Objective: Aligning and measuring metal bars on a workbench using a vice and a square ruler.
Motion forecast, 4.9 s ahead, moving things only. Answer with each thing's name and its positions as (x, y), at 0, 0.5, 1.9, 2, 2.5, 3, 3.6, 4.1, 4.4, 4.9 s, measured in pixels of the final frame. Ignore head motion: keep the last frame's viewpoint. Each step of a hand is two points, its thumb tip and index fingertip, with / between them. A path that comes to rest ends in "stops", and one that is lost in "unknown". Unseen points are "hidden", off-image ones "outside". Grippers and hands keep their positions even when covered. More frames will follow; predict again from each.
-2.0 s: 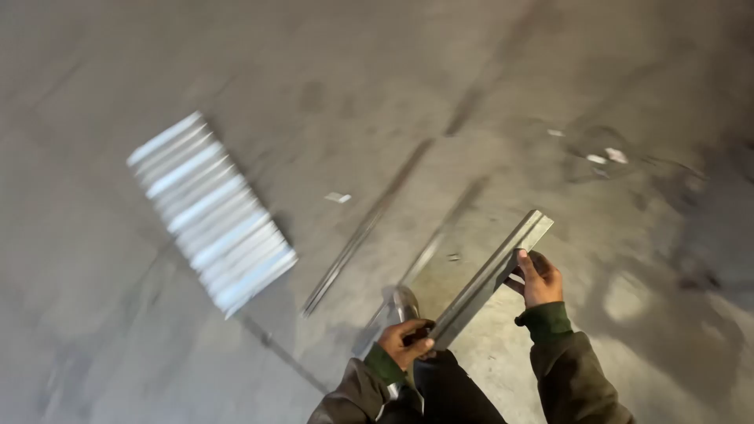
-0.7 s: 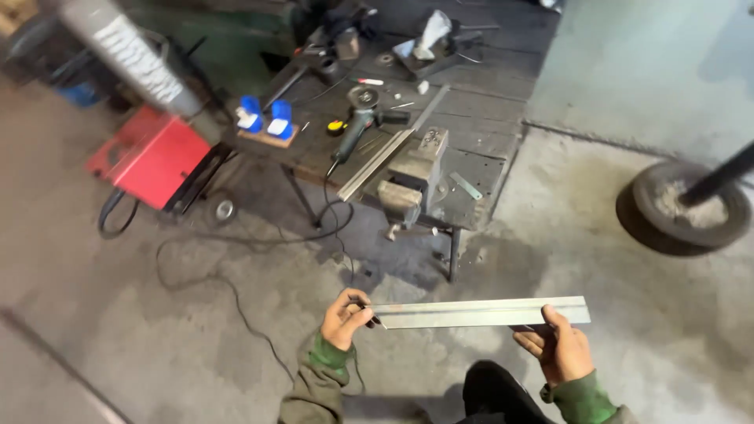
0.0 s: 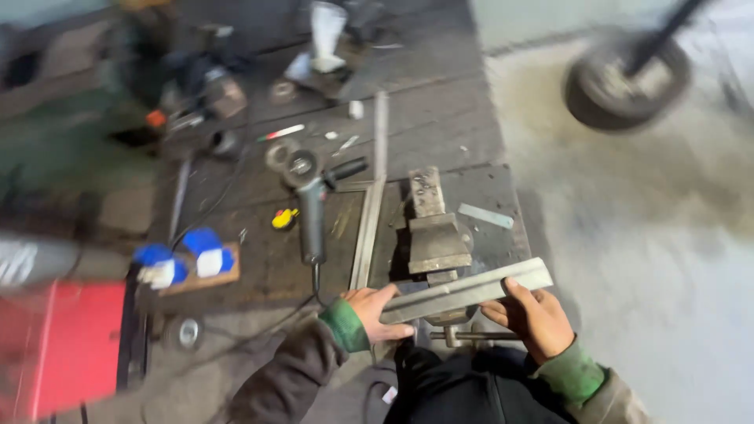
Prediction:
mitred metal bar with seam: (467, 292) (446, 274) (466, 274) (472, 275) (452, 273) (452, 273) (454, 253) (440, 246) (410, 229) (410, 229)
plain mitred metal bar: (366, 239) (366, 239) (366, 239) (366, 239) (366, 239) (367, 216) (386, 259) (361, 245) (328, 232) (389, 202)
vice handle rod: (477, 337) (481, 316) (463, 336) (464, 340) (466, 337) (444, 310) (444, 310) (444, 310) (453, 301) (421, 283)
left hand: (407, 331)/(392, 302) (393, 281)/(385, 263) (419, 280)/(395, 265) (418, 283)/(395, 268) (361, 223)/(348, 225) (365, 222)/(351, 208) (395, 249)/(399, 250) (377, 229)/(385, 241) (329, 182)/(369, 204) (374, 148)/(418, 162)
right hand: (514, 283)/(497, 290) (519, 302)/(529, 292) (504, 313)/(505, 301) (501, 316)/(502, 305) (496, 320)/(504, 310) (504, 265)/(494, 267) (469, 247)/(487, 254) (470, 247)/(479, 255) (492, 276)/(501, 292) (349, 260)/(347, 244)

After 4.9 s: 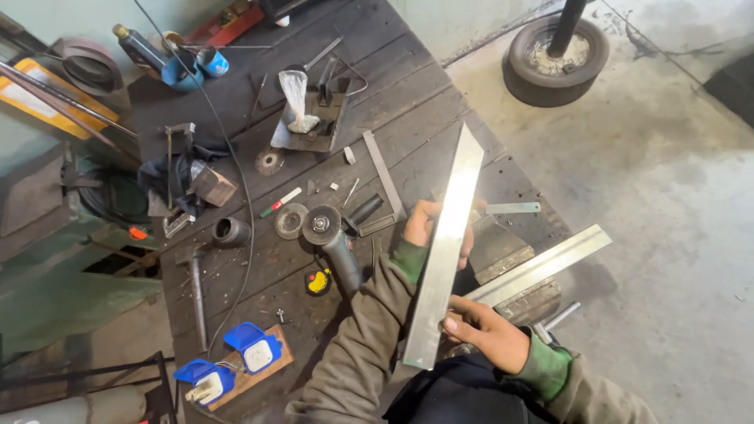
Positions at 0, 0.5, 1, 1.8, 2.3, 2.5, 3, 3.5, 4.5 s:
plain mitred metal bar: (444, 250) (450, 244) (466, 233) (474, 264) (510, 255) (522, 268) (523, 279) stops
left hand: (436, 204)/(482, 203) (446, 201)/(474, 191) (465, 257)/(471, 241) (453, 274)/(494, 283) (492, 295)/(478, 262) (498, 303)/(486, 274) (495, 320)/(481, 277) (417, 344)/(410, 317) (426, 361)/(404, 329)
right hand: (448, 324)/(430, 308) (459, 337)/(446, 301) (456, 327)/(453, 288) (513, 268)/(503, 231) (520, 270)/(516, 246) (531, 277)/(523, 282) (532, 289)/(548, 307) (533, 296)/(504, 268) (538, 294)/(501, 270)

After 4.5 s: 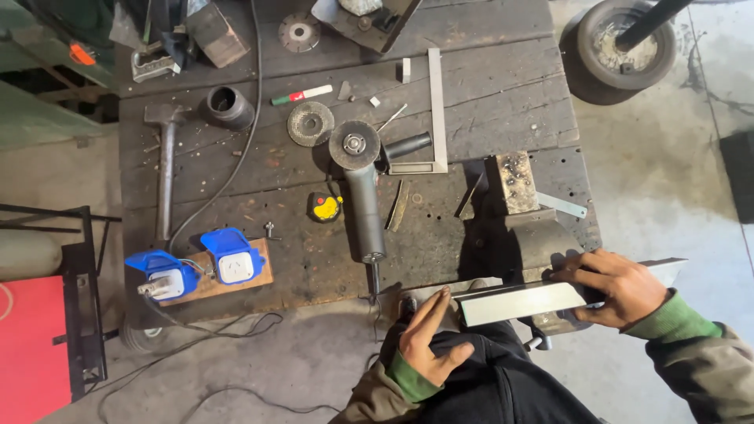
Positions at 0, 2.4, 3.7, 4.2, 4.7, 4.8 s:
plain mitred metal bar: (565, 294) (485, 300) (652, 286) (607, 300) (622, 289) (618, 288)
short steel ruler: (561, 205) (561, 205) (561, 205) (551, 211) (677, 299) (657, 333)
left hand: (471, 344)/(447, 292) (380, 311)/(370, 292) (659, 302)/(649, 247) (635, 335)/(679, 300) (644, 299)/(674, 295) (634, 300)/(671, 294)
right hand: (578, 316)/(557, 276) (562, 307)/(560, 270) (734, 268)/(739, 252) (562, 221)/(566, 209) (670, 308)/(669, 300) (658, 346)/(649, 340)

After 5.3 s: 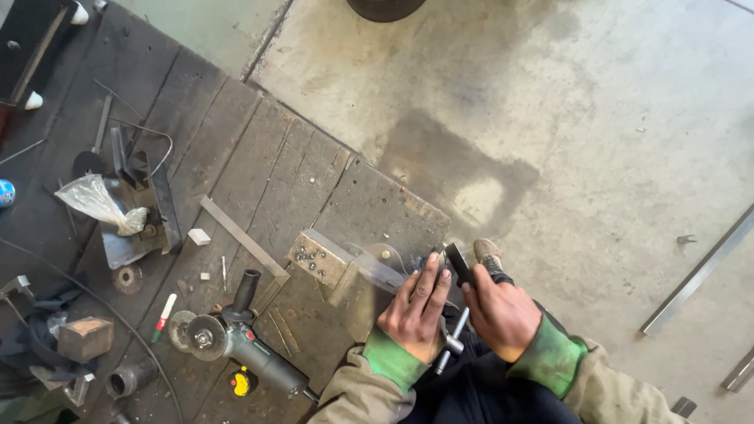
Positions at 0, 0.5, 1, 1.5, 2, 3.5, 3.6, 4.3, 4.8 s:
plain mitred metal bar: (401, 324) (403, 338) (401, 356) (406, 362) outside (241, 337) (266, 328) (339, 288) (339, 288)
metal try square: (246, 239) (246, 239) (246, 239) (246, 239) (246, 239) (246, 239) (246, 239) (222, 251) (395, 269)
short steel ruler: (461, 267) (500, 320) (466, 281) (480, 324) (510, 327) (477, 196) (457, 183) (502, 186) (577, 234)
left hand: (433, 298)/(447, 269) (427, 305)/(450, 273) (435, 306)/(450, 280) (433, 307)/(450, 280) (393, 330)/(377, 301) (292, 297)/(265, 274) (304, 307)/(279, 276) (250, 283)/(236, 273) (316, 214)/(325, 188)
right hand: (467, 292)/(473, 281) (509, 355)/(514, 347) (474, 305)/(477, 293) (478, 352)/(484, 340) (524, 353)/(528, 341) (485, 210)/(487, 203) (466, 195)/(467, 185) (507, 199)/(498, 197) (555, 260)/(554, 244)

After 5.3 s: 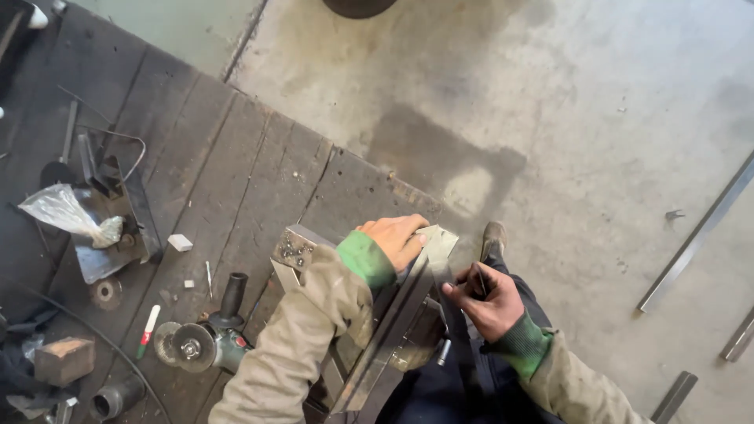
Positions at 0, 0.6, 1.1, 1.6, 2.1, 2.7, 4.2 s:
metal try square: (454, 306) (451, 322) (452, 326) (452, 317) (453, 320) (452, 324) (381, 217)
short steel ruler: (481, 280) (479, 265) (486, 263) (493, 254) (490, 251) (464, 231) (493, 228)
left hand: (422, 238)/(423, 230) (432, 237)/(434, 224) (435, 234)/(434, 225) (434, 232)/(433, 222) (433, 233)/(432, 221) (428, 234)/(428, 223) (295, 207)/(291, 196)
right hand: (444, 290)/(459, 291) (439, 275)/(475, 289) (439, 273)/(477, 292) (442, 271)/(482, 285) (440, 269)/(480, 281) (458, 251)/(475, 263) (482, 239)/(481, 235)

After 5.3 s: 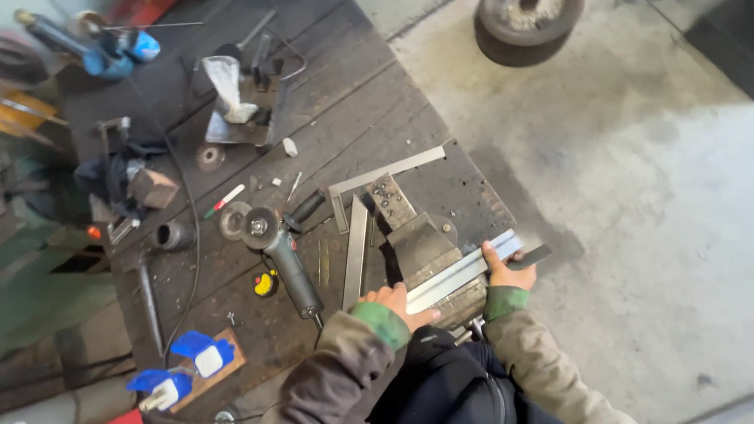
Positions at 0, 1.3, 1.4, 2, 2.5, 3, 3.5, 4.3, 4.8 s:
mitred metal bar with seam: (454, 278) (453, 271) (456, 274) (471, 280) (422, 284) stops
metal try square: (383, 172) (383, 172) (383, 172) (383, 172) (380, 153) (377, 173) (357, 157) (487, 267) (459, 290)
short steel ruler: (531, 257) (479, 276) (485, 278) (488, 307) (558, 291) (550, 309) (590, 325) (534, 275) (536, 261)
vice handle rod: (477, 326) (463, 352) (464, 362) (461, 344) (458, 330) stops
left hand: (437, 315)/(400, 302) (421, 301)/(389, 289) (422, 302)/(397, 284) (387, 302)/(390, 291) (336, 166)/(338, 159) (331, 186)/(331, 172) (323, 171)/(324, 158) (531, 200)/(535, 192) (514, 210)/(508, 196)
right hand: (487, 240)/(515, 253) (476, 287)/(480, 286) (474, 291)/(479, 291) (495, 333)/(499, 337) (540, 284)/(542, 298) (532, 300)/(530, 306) (569, 315)/(571, 324) (503, 272)/(501, 287) (529, 265)/(522, 274)

